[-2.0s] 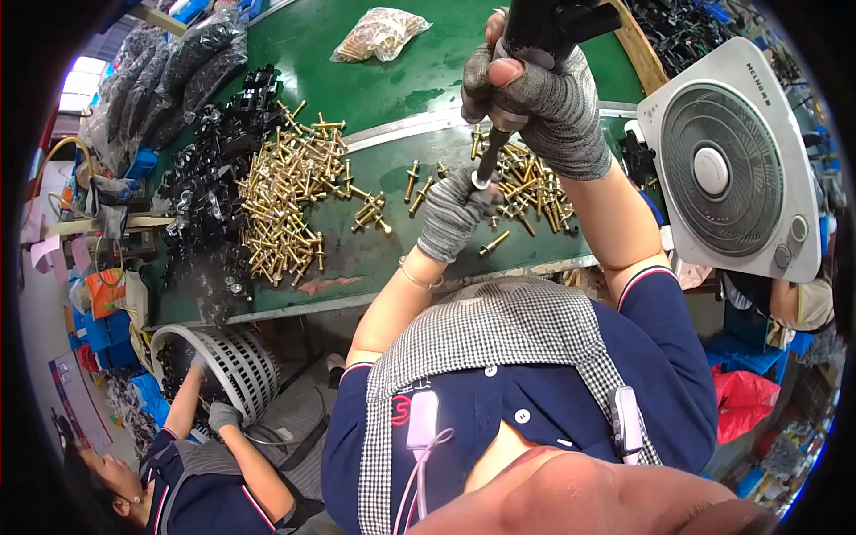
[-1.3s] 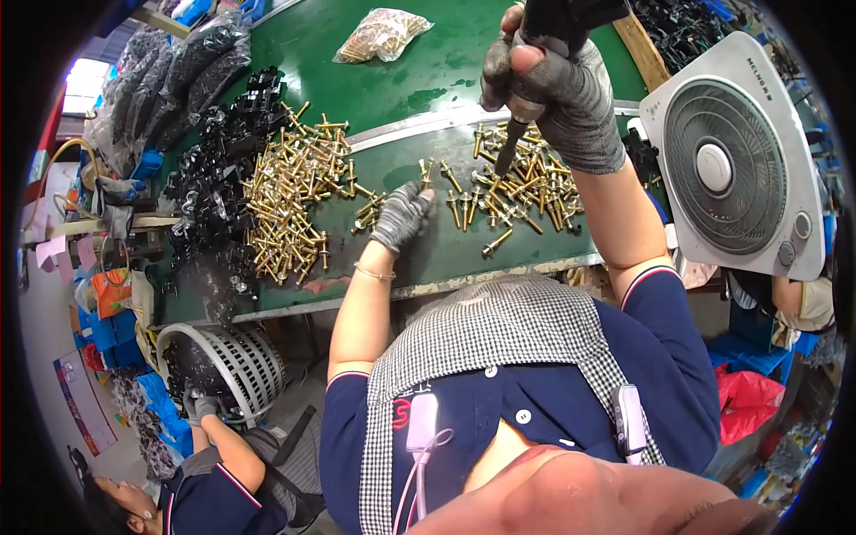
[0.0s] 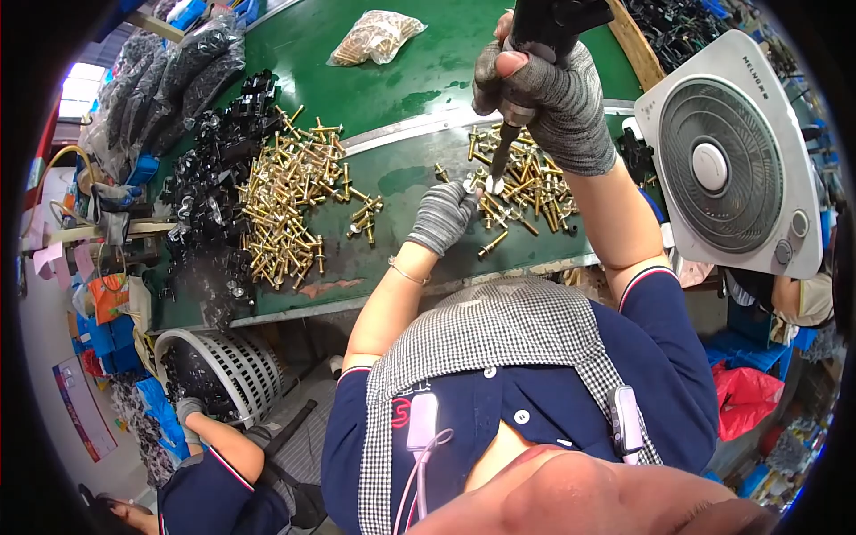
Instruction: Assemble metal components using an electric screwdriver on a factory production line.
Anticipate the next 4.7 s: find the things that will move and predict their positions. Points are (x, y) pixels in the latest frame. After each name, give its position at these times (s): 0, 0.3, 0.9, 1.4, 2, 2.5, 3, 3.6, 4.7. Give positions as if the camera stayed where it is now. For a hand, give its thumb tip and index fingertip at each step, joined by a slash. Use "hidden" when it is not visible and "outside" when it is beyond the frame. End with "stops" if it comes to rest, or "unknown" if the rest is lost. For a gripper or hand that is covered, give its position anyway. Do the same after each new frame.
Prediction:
black electric screwdriver: (535, 53) (522, 54) (517, 54) (523, 40) (433, 34) stops
handful of brass bolts: hidden hidden hidden hidden (331, 230) (347, 240) (373, 254) (375, 283) (397, 244)
left hand: (476, 191)/(473, 189) (481, 187)/(474, 191) (486, 187)/(480, 193) (413, 200)/(403, 183) (338, 238)/(342, 237) (347, 246)/(358, 248) (376, 257)/(385, 256) (382, 285)/(395, 281) (418, 249)/(435, 248)
right hand: (494, 53)/(500, 25) (493, 67)/(489, 32) (496, 77)/(483, 34) (526, 54)/(518, 20) (477, 163)/(481, 151) (374, 194)/(372, 185) (392, 269)/(384, 265) (375, 238)/(375, 237) (398, 237)/(395, 230)

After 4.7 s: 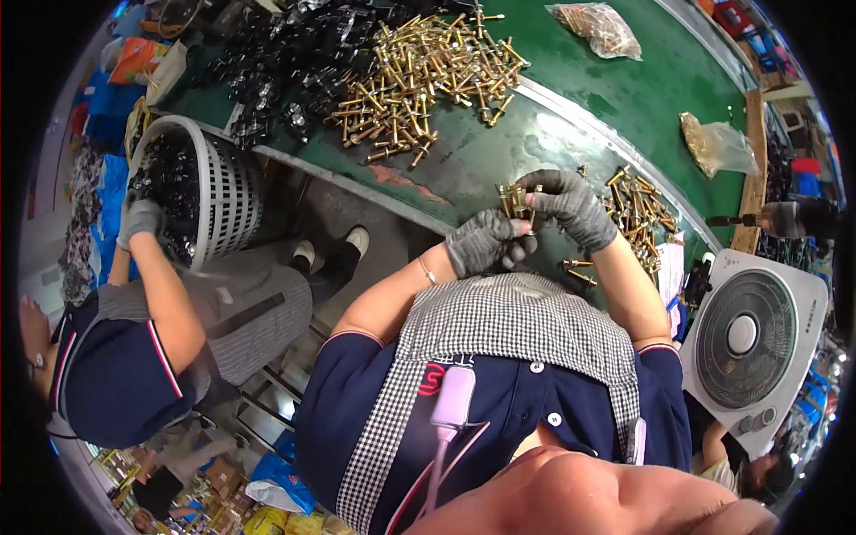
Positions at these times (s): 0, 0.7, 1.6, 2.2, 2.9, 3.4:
black electric screwdriver: (789, 218) (760, 161) (762, 172) (771, 173) (778, 131) (778, 136)
handful of brass bolts: (514, 201) (561, 179) (596, 191) (583, 171) (591, 165) (626, 186)
left hand: (531, 220)/(537, 228) (567, 188)/(568, 184) (607, 200)/(603, 202) (593, 188)/(588, 187) (607, 179)/(598, 181) (638, 215)/(625, 211)
right hand: (527, 198)/(520, 188) (729, 162)/(708, 103) (714, 151)/(717, 126) (730, 149)/(731, 121) (730, 135)/(730, 135) (725, 141)/(740, 140)

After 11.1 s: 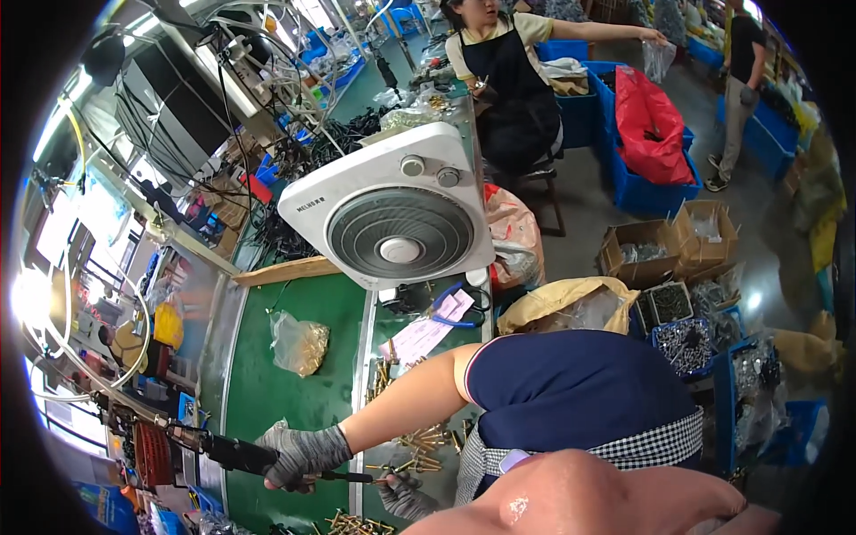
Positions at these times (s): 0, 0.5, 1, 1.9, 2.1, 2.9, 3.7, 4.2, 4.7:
black electric screwdriver: (247, 457) (241, 445) (245, 448) (244, 365) stops
handful of brass bolts: hidden hidden hidden hidden hidden hidden (389, 492) (410, 457) (414, 453)
large pile of brass bolts: (358, 526) (358, 526) (358, 526) outside outside stops
right hand: (273, 486)/(268, 470) (271, 480)/(267, 466) (275, 475)/(272, 462) outside outside (398, 447)/(386, 445) (406, 475)/(398, 476) (410, 451)/(405, 441) (408, 460)/(406, 445)

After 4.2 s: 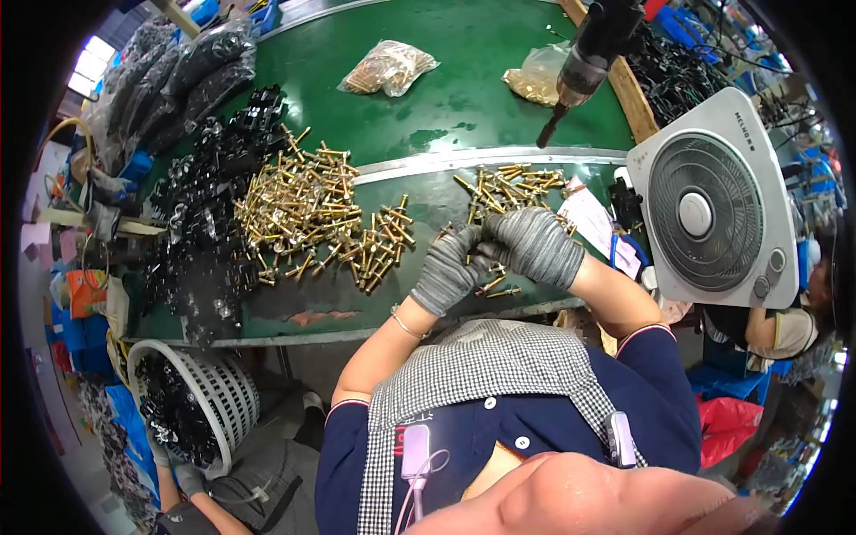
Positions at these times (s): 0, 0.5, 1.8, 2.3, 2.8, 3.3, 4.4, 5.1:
black electric screwdriver: (591, 60) (591, 60) (520, 98) (544, 97) (557, 77) (481, 53) stops
handful of brass bolts: (471, 243) (481, 251) (471, 220) (483, 212) hidden hidden hidden hidden
left hand: (485, 256)/(491, 235) (482, 260)/(485, 246) (480, 219)/(479, 219) (502, 208)/(499, 208) (412, 222)/(386, 217) (429, 277)/(413, 272) (425, 299)/(413, 278) (424, 292)/(432, 296)
right hand: (483, 246)/(492, 235) (481, 252)/(495, 242) (504, 119)/(485, 85) (526, 114)/(514, 81) (512, 133)/(515, 108) (446, 216)/(441, 213) (441, 272)/(428, 264) (397, 216)/(400, 206)

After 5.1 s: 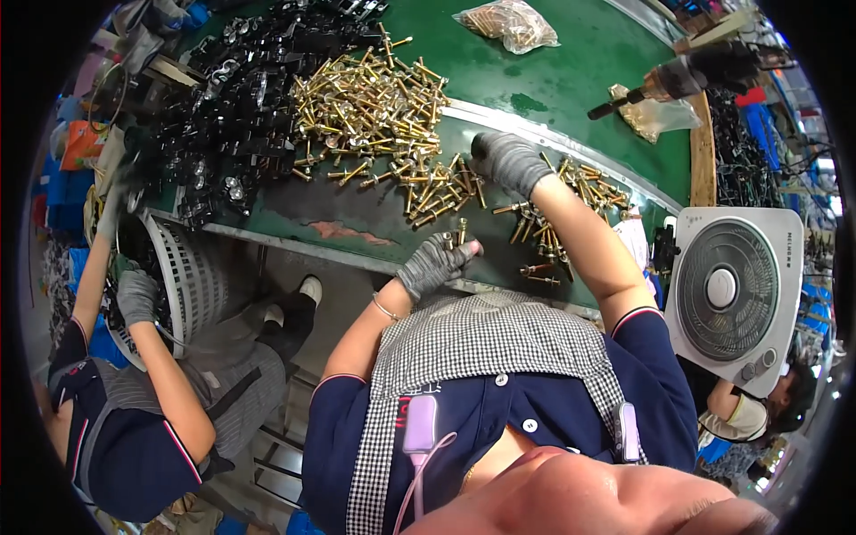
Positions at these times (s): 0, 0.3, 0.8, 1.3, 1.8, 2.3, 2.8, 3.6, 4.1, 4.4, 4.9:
black electric screwdriver: (689, 75) (689, 75) (689, 75) (689, 75) (689, 75) (689, 75) (709, 122) (663, 114) stops
handful of brass bolts: (455, 235) (431, 226) (424, 224) (469, 241) (428, 231) (479, 224) (523, 199) (526, 195) (533, 193) (541, 190) (547, 191)
left hand: (475, 249)/(477, 255) (460, 231)/(465, 235) (449, 225)/(459, 231) (481, 248)/(484, 231) (459, 239)/(456, 245) (504, 230)/(505, 220) (541, 212)/(534, 211) (546, 201)/(537, 198) (556, 199)/(547, 198) (569, 199)/(557, 199) (570, 198)/(563, 196)
right hand: (472, 163)/(476, 155) (453, 163)/(461, 153) (484, 192)/(478, 183) (485, 234)/(474, 222) (493, 196)/(488, 184) (532, 219)/(531, 205) (727, 141)/(732, 113) (696, 148)/(665, 98) (696, 148)/(667, 104) (699, 152)/(672, 107) (707, 146)/(683, 106)

